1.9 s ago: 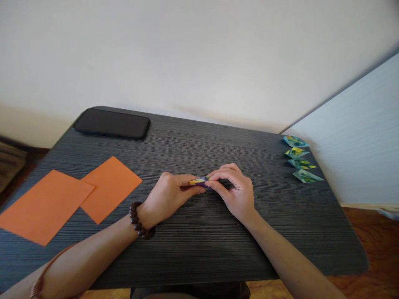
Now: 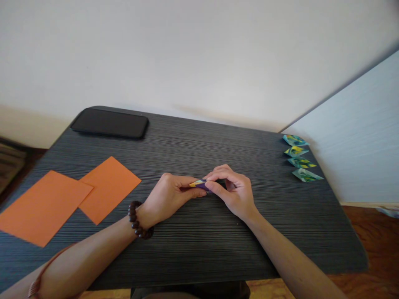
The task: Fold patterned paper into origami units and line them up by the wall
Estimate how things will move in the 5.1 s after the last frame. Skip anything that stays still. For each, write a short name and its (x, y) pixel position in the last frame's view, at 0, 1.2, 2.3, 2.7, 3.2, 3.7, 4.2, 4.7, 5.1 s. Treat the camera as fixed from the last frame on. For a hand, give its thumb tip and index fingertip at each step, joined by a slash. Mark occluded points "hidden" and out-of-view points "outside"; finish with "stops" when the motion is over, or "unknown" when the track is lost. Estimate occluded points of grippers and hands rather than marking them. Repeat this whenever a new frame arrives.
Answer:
left hand: (204, 192)/(205, 193) (198, 176)/(201, 178) (199, 180)/(200, 173) (199, 187)/(199, 168) (193, 183)/(202, 177) (194, 184)/(200, 176) (197, 188)/(202, 181) stops
right hand: (207, 185)/(208, 182) (208, 181)/(209, 177) (212, 175)/(210, 178) (212, 174)/(212, 175) (211, 180)/(202, 175) (204, 190)/(204, 176) (212, 194)/(207, 181) (215, 186)/(207, 180) (215, 186)/(208, 182)

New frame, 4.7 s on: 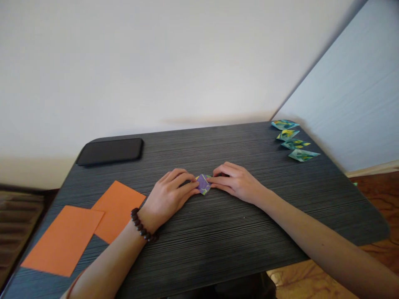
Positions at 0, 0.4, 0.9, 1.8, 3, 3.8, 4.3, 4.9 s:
left hand: (196, 192)/(200, 186) (197, 191)/(201, 186) (194, 188)/(199, 180) (195, 183)/(193, 187) (196, 181)/(199, 175) (195, 183)/(204, 174) stops
right hand: (214, 186)/(206, 182) (214, 186)/(208, 184) (212, 179)/(207, 178) (207, 178)/(211, 180) (210, 177)/(210, 175) stops

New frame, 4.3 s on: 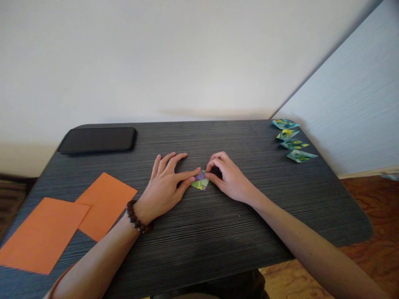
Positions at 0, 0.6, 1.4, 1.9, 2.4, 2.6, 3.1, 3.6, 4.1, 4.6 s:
left hand: (192, 179)/(201, 170) (190, 179)/(200, 169) (191, 181)/(201, 174) (193, 181)/(201, 173) (193, 183)/(201, 171) (192, 187)/(200, 169) (192, 189)/(200, 173) (187, 176)/(193, 172) (196, 183)/(194, 177) (193, 180)/(195, 173)

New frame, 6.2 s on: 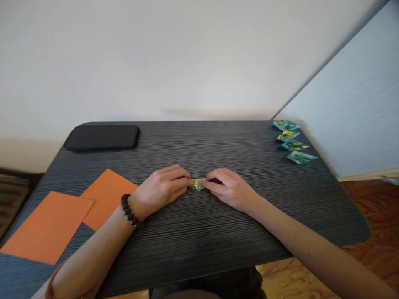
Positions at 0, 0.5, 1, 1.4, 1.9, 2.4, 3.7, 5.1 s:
left hand: (187, 186)/(196, 185) (188, 185)/(194, 185) (195, 185)/(195, 178) (199, 182)/(200, 180) (196, 182)/(198, 181) (197, 183)/(200, 182) (201, 185)/(198, 184) (198, 187)/(196, 183)
right hand: (209, 187)/(201, 184) (211, 187)/(204, 184) (205, 185)/(206, 178) (208, 182)/(209, 178) (207, 182)/(205, 184) (206, 182)/(204, 184) (208, 181)/(206, 184) (210, 185)/(210, 187)

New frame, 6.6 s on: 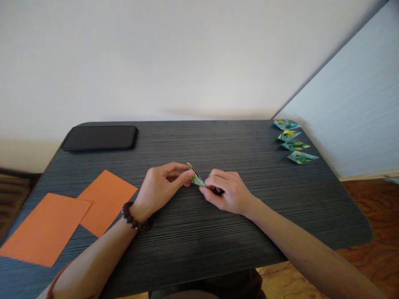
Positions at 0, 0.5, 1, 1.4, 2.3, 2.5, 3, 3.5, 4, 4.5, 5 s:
purple and green patterned origami paper: (196, 177) (196, 180) (198, 182) (196, 181) (199, 183) (198, 184) (197, 185) stops
left hand: (193, 173)/(191, 171) (196, 179)/(196, 170) (193, 181)/(197, 171) (191, 181)/(183, 190) (193, 183)/(185, 187) (194, 183)/(184, 188) (192, 180)/(182, 187) (192, 179)/(192, 179) (191, 181)/(194, 176) stops
right hand: (204, 191)/(208, 192) (197, 199)/(204, 195) (204, 184)/(210, 192) (203, 184)/(208, 191) (204, 182)/(211, 191) (202, 185)/(210, 192) (202, 184)/(209, 192) (202, 185)/(210, 193) (201, 187)/(208, 195) (203, 184)/(209, 192) (202, 184)/(208, 193)

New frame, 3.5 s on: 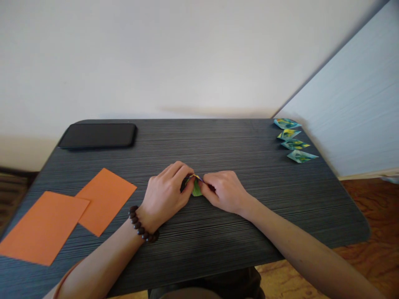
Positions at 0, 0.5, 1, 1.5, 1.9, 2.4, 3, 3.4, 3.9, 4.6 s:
purple and green patterned origami paper: (196, 184) (194, 185) (196, 182) (195, 182) (194, 181) (196, 176) (195, 181) (197, 175) (194, 175) (193, 174)
left hand: (191, 178)/(192, 178) (191, 179)/(194, 174) (192, 180)/(195, 175) (191, 178)/(195, 174) (191, 179)/(195, 174) (198, 179)/(199, 168) (196, 178)/(196, 178) (199, 177)/(199, 168) (191, 176)/(195, 166) (196, 183)/(197, 170)
right hand: (202, 184)/(209, 192) (200, 186)/(208, 193) (203, 183)/(208, 191) (202, 183)/(208, 191) (202, 183)/(208, 191) (203, 178)/(211, 188) (202, 182)/(211, 192) (205, 177)/(209, 183) (208, 178)/(197, 170) (207, 179)/(199, 173)

